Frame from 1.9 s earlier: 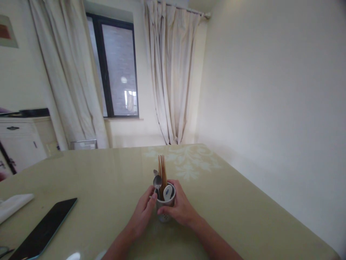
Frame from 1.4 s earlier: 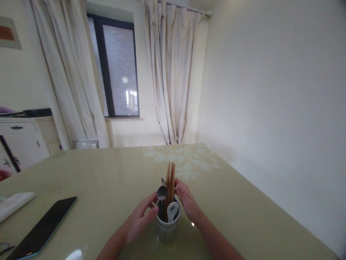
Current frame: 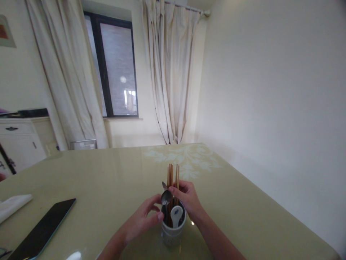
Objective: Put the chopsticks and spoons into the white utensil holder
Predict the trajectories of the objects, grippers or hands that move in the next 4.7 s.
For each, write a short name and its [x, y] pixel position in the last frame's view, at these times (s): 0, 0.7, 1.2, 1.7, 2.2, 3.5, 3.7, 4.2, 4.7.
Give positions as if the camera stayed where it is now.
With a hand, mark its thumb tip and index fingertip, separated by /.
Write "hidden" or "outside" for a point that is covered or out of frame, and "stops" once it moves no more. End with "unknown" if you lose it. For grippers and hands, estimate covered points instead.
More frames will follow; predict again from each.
white utensil holder: [172, 229] [166, 225] stops
bunch of wooden chopsticks: [173, 189] [178, 190] [179, 187] [153, 157] [131, 184] [132, 192] [134, 191] [138, 186] [131, 198]
large metal spoon: [167, 200] [167, 200] [167, 200] [167, 200] [167, 200] [167, 200] [167, 200] [167, 200] [154, 202]
slender metal spoon: [165, 186] [164, 189] [163, 191] [168, 186] [180, 192] [179, 194] [179, 193] [175, 189] [176, 189]
left hand: [162, 213]/[167, 197] [182, 175]/[184, 178] [181, 161]/[178, 168] [144, 125]/[146, 126] [137, 165]/[138, 165] [133, 195]/[130, 193] [138, 195]/[136, 186] [141, 198]/[141, 185] [151, 202]/[156, 198]
right hand: [168, 188]/[168, 191] [170, 186]/[170, 191] [163, 198]/[161, 198] [164, 199]/[161, 195] [165, 198]/[163, 196] [164, 197]/[163, 197] [164, 195]/[162, 198] [167, 188]/[164, 195] [169, 184]/[168, 191]

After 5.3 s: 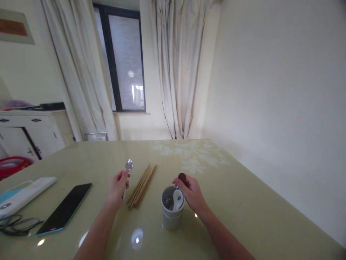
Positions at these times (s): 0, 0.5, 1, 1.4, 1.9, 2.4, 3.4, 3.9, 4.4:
white utensil holder: [172, 212] [172, 212] [172, 212] [172, 212] [172, 212] [172, 212] [171, 207] [176, 194] [176, 194]
bunch of wooden chopsticks: [142, 188] [142, 188] [142, 188] [142, 188] [142, 188] [142, 188] [142, 188] [142, 188] [146, 181]
large metal spoon: [126, 174] [137, 177] stops
slender metal spoon: [181, 181] [181, 182] [182, 182] [145, 161] [134, 173] [135, 177] stops
white ceramic spoon: [177, 199] [177, 199] [177, 199] [177, 199] [176, 199] [175, 190] [126, 175] [126, 177] [125, 179]
left hand: [129, 165]/[130, 172] [141, 175]/[142, 175] [166, 192]/[168, 178] [139, 171]/[141, 171] [125, 180]/[126, 182] [132, 173]/[134, 171] [121, 182]/[122, 177] [135, 178]/[136, 175] [145, 187]/[145, 184]
right hand: [175, 178]/[174, 184] [178, 176]/[181, 187] [192, 173]/[185, 176] [177, 180]/[177, 175] [174, 189]/[178, 189] [181, 179]/[180, 182] [174, 184]/[168, 184] [180, 174]/[177, 174] [181, 173]/[176, 174]

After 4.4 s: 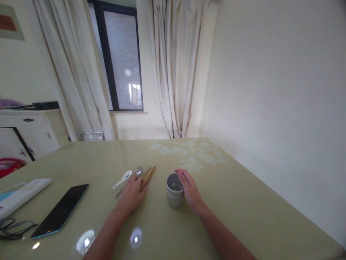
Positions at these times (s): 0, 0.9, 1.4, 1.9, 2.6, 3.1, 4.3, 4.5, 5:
white utensil holder: [175, 192] [175, 192] [173, 196] [173, 199] stops
bunch of wooden chopsticks: [145, 179] [152, 181] [152, 181] [154, 180] hidden hidden hidden hidden hidden
large metal spoon: [138, 173] [149, 176] [146, 175] stops
slender metal spoon: [133, 176] [139, 173] [143, 172] [134, 183] stops
white ceramic spoon: [124, 178] [141, 175] [135, 174] [133, 176] stops
wooden chopstick: hidden hidden hidden hidden [158, 172] [179, 172] [177, 177] [178, 175] [172, 175]
wooden chopstick: hidden hidden hidden hidden hidden hidden [157, 177] [157, 172] [178, 176]
left hand: [143, 186]/[144, 183] [148, 188]/[147, 178] [149, 185]/[144, 174] [151, 186]/[153, 187] [153, 180]/[153, 183] [161, 187]/[166, 180] [153, 182]/[154, 183] [153, 180]/[157, 174] [160, 190]/[170, 178]
right hand: [179, 171]/[174, 173] [179, 172]/[174, 173] [176, 176]/[169, 178] [176, 177]/[167, 181] [183, 171]/[169, 179] [180, 171]/[176, 171] [177, 172]/[176, 176] [176, 173]/[177, 176] [179, 176]/[175, 174]

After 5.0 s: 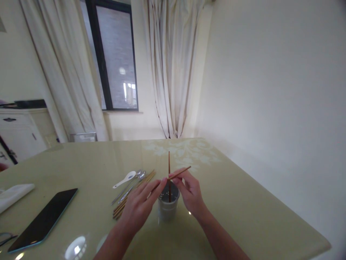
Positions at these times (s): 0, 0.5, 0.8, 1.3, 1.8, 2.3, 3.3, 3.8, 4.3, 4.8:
wooden chopstick: [173, 177] [195, 168] [182, 173] [173, 176] [169, 175] [169, 175] hidden hidden hidden hidden
wooden chopstick: hidden hidden hidden [149, 182] [167, 179] [186, 172] hidden hidden hidden hidden
wooden chopstick: hidden hidden hidden hidden hidden hidden [179, 170] [187, 173] [178, 173] hidden
left hand: [154, 192]/[165, 180] [145, 180]/[147, 178] [142, 186]/[143, 188] [145, 185]/[145, 189] [158, 187]/[165, 182] [141, 187]/[142, 187] [149, 183]/[153, 180] [154, 182]/[159, 188] [159, 188]/[169, 183] [143, 184]/[144, 185]
right hand: [174, 177]/[169, 175] [205, 159]/[203, 160] [183, 166]/[181, 165] [173, 171]/[173, 178] [172, 172]/[170, 178] [192, 162]/[188, 163] [190, 161]/[185, 165] [193, 163]/[187, 160] [178, 168]/[175, 161] [180, 167]/[175, 168]

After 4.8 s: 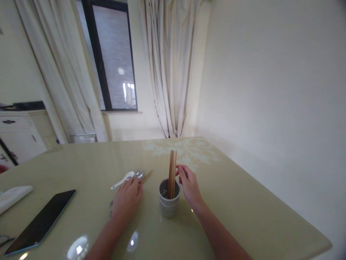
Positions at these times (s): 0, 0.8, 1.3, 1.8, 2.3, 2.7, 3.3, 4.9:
large metal spoon: [139, 175] [139, 175] [139, 175] [139, 175] [139, 175] [139, 175] [136, 176] [148, 172]
wooden chopstick: hidden [148, 183] [159, 182] [202, 166] [179, 173] [176, 173] [176, 173] hidden
wooden chopstick: hidden hidden [131, 192] [142, 180] [141, 182] [143, 181] [194, 163] [175, 170]
left hand: [142, 184]/[143, 186] [144, 185]/[144, 189] [157, 186]/[162, 182] [137, 186]/[137, 187] [136, 188]/[135, 191] [141, 186]/[141, 190] [141, 180]/[144, 182] [149, 178]/[153, 175]
right hand: [178, 167]/[174, 168] [170, 173]/[169, 181] [169, 172]/[168, 176] [213, 156]/[209, 158] [179, 166]/[177, 171] [179, 165]/[175, 174] [201, 157]/[197, 161] [175, 170]/[173, 166]

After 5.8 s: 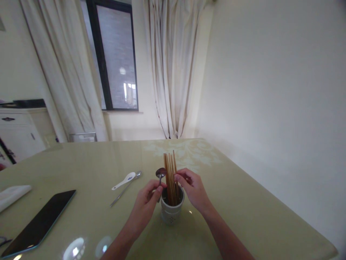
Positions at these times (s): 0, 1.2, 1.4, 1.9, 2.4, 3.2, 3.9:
large metal spoon: [160, 181] [189, 175] [187, 174] [172, 185] [166, 186] stops
slender metal spoon: [126, 188] [126, 188] [126, 188] [133, 181] [138, 183] [191, 174] [178, 178]
white ceramic spoon: [126, 180] [126, 180] [126, 180] [126, 180] [126, 180] [131, 177] [133, 181]
left hand: [164, 186]/[165, 188] [152, 183]/[156, 177] [138, 180]/[139, 178] [126, 186]/[126, 189] [130, 185]/[131, 189] [131, 179]/[134, 175] [125, 182]/[128, 180]
right hand: [175, 175]/[174, 178] [205, 165]/[203, 165] [201, 164]/[198, 165] [177, 177]/[174, 180] [175, 177]/[172, 177] [199, 164]/[194, 167] [179, 171]/[178, 170]

